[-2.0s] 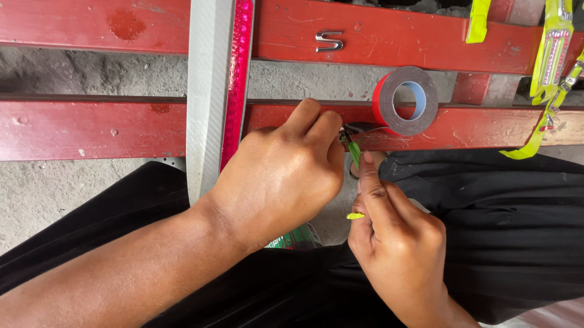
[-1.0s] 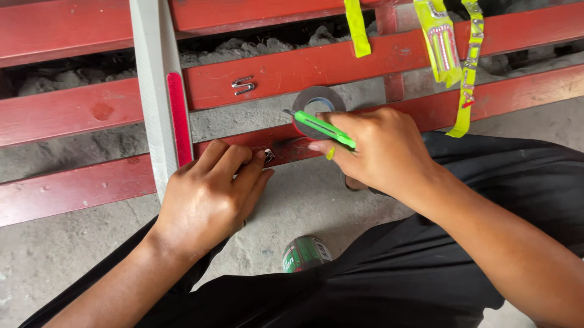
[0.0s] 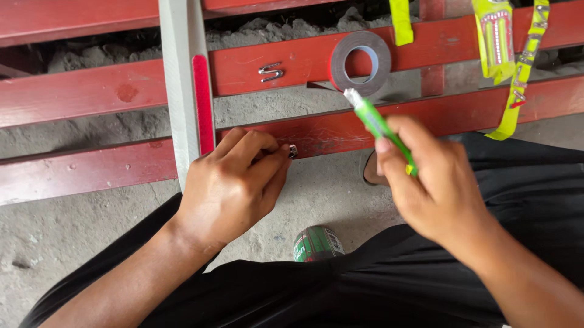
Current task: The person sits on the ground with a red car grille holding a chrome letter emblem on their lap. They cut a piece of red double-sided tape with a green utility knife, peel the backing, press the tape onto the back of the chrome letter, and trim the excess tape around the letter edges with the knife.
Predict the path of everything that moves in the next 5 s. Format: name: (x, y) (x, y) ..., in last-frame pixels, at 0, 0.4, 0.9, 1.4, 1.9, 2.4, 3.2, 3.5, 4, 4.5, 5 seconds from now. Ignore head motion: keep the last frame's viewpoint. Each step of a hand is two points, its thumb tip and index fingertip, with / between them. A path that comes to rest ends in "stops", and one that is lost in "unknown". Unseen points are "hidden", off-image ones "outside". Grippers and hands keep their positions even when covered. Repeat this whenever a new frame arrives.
green utility knife: (380, 128) (337, 170) (321, 160) (319, 155) (320, 157) (327, 167) (320, 160) (320, 167) (317, 167) (311, 155) (315, 168)
left hand: (284, 159)/(280, 162) (286, 159)/(283, 160) (275, 169)/(287, 153) (271, 169)/(286, 154) (274, 168)/(285, 152) (278, 167)/(286, 154) (275, 168)/(284, 155) (284, 159)/(284, 157) stops
right hand: (373, 146)/(374, 128) (343, 184)/(331, 146) (346, 182)/(320, 153) (365, 184)/(325, 153) (357, 191)/(327, 157) (352, 200)/(330, 161) (347, 194)/(324, 158) (341, 201)/(323, 162) (339, 209)/(324, 169) (334, 188)/(315, 150) (336, 209)/(318, 170)

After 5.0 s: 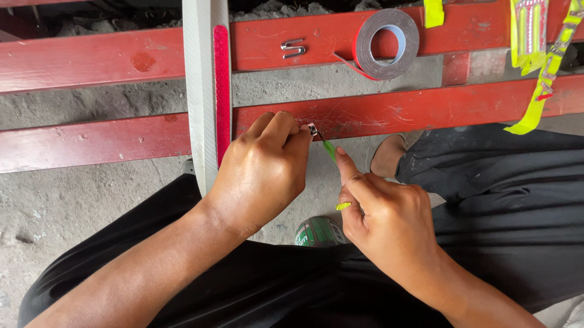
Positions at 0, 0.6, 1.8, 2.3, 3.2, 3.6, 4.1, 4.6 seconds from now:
green utility knife: (331, 151) (362, 158) (443, 179) (441, 180) (446, 180) (444, 205) (447, 214) (433, 208)
chrome letter with red tape backing: (312, 129) (308, 134) (361, 190) (363, 189) (368, 186) (357, 199) (351, 192) (342, 193)
left hand: (300, 140)/(291, 151) (298, 154)/(298, 140) (364, 211)/(363, 180) (322, 178)/(322, 176) (320, 188)/(335, 174) (348, 212)/(354, 193) (345, 200)/(357, 179) (349, 206)/(344, 188)
right hand: (350, 194)/(335, 154) (369, 177)/(366, 134) (375, 199)/(366, 189) (371, 198)/(368, 187) (378, 197)/(380, 186) (366, 215)/(371, 195) (357, 208)/(364, 186) (357, 207)/(373, 195)

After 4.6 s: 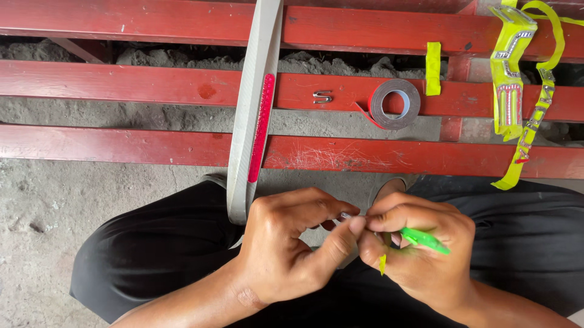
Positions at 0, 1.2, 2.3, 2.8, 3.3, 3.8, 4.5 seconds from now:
green utility knife: (422, 239) (455, 180) (557, 189) (555, 195) (451, 194) (455, 216) (459, 214)
chrome letter with red tape backing: (349, 217) (401, 197) outside outside (418, 209) (373, 222) (378, 224)
left hand: (354, 225)/(351, 212) (326, 221)/(332, 209) (318, 227)/(316, 224) (320, 229)/(321, 224) (351, 245)/(352, 233) (360, 241)/(370, 207) (362, 228)/(362, 222)
right hand: (359, 232)/(373, 222) (414, 205)/(408, 207) (568, 249)/(580, 251) outside (430, 211)/(417, 206) (389, 220)/(386, 213) (398, 223)/(394, 206)

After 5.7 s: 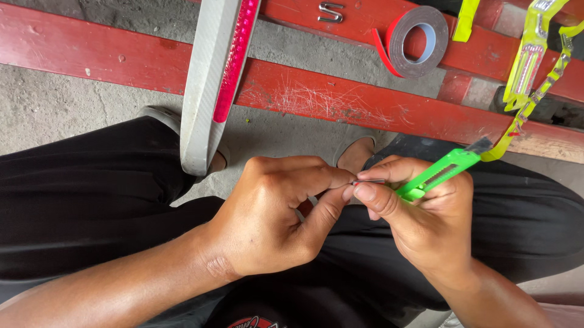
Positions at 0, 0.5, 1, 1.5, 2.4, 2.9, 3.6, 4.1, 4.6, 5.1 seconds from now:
green utility knife: (436, 175) (450, 169) (454, 177) (458, 165) (458, 174) (471, 179) (448, 187) (463, 180) (457, 187) (459, 180)
left hand: (346, 192)/(354, 188) (348, 184)/(353, 181) (366, 185)/(359, 181) (362, 177)/(361, 191) (358, 196)/(363, 192) (350, 182)/(374, 198) (353, 190)/(355, 188) (352, 184)/(356, 182) (350, 181)/(349, 180) (346, 171)/(346, 175)
right hand: (363, 188)/(364, 180) (391, 175)/(368, 171) (391, 184)/(368, 177) (395, 183)/(383, 188) (391, 195)/(380, 188) (396, 188)/(386, 185) (384, 199)/(380, 185) (392, 181)/(377, 181) (395, 173)/(376, 178) (395, 174)/(380, 182)

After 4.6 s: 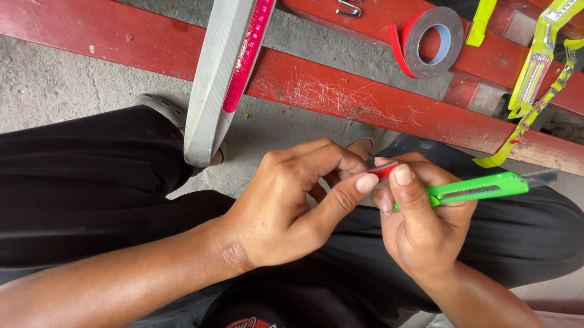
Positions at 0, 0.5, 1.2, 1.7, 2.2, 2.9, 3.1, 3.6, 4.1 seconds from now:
green utility knife: (467, 190) (468, 184) (475, 200) (477, 202) (479, 194) (459, 180) (447, 158) (447, 126) (427, 113)
chrome letter with red tape backing: (382, 170) (381, 173) (382, 178) (392, 180) (398, 172) (380, 172) (379, 168) (372, 174) (352, 150)
left hand: (365, 179)/(361, 179) (360, 170)/(359, 173) (369, 193)/(367, 187) (376, 187)/(387, 180) (381, 184)/(378, 161) (369, 157)/(375, 165) (361, 149)/(369, 144) (362, 201)/(395, 149) (349, 168)/(357, 137)
right hand: (404, 174)/(384, 179) (403, 176)/(387, 183) (408, 184)/(392, 183) (427, 193)/(401, 186) (406, 182)/(402, 181) (392, 179)/(393, 182) (394, 174)/(390, 170) (389, 180)/(379, 167) (376, 160)/(368, 130)

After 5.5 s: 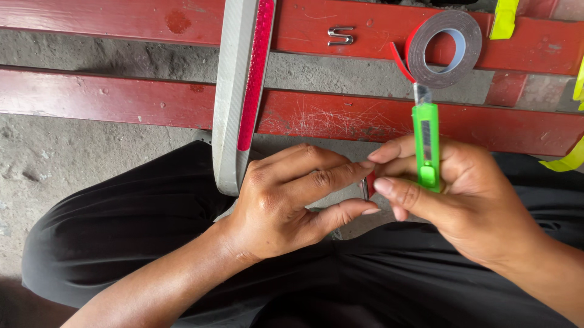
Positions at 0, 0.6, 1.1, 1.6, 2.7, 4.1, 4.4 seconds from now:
green utility knife: (426, 144) (457, 139) (451, 143) (400, 139) (406, 138) (366, 131) (365, 130)
chrome letter with red tape backing: (368, 186) (350, 112) (341, 110) (342, 110) (336, 109) (340, 111) (340, 111)
left hand: (369, 213)/(367, 167) (366, 124)/(339, 111) (329, 132)/(303, 133) (314, 119)/(326, 117) (332, 151)/(298, 152) (314, 128)/(325, 120) (315, 129)/(327, 117)
right hand: (387, 190)/(374, 167) (453, 134)/(412, 131) (436, 152)/(420, 130) (403, 154)/(399, 123) (419, 145)/(412, 115) (395, 148)/(373, 117) (396, 150)/(372, 118)

